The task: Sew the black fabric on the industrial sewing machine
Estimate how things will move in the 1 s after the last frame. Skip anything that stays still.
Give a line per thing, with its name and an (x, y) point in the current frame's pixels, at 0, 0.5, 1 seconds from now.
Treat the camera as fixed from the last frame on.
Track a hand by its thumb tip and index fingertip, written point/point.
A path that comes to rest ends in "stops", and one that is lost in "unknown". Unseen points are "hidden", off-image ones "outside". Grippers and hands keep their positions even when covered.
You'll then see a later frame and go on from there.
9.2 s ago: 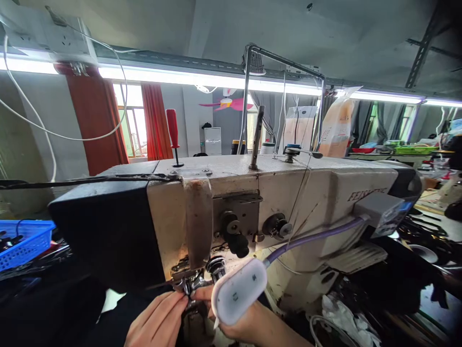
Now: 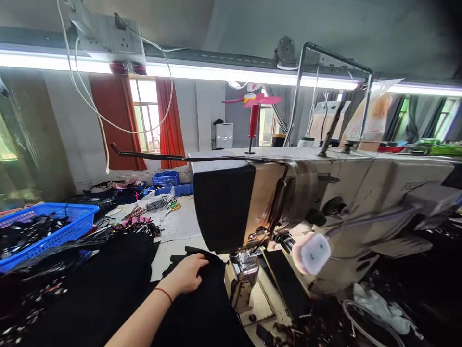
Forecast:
black fabric piece: (199, 304) (229, 307) (247, 301)
left hand: (206, 271)/(208, 264) (218, 288)/(208, 292) (250, 275)/(239, 283)

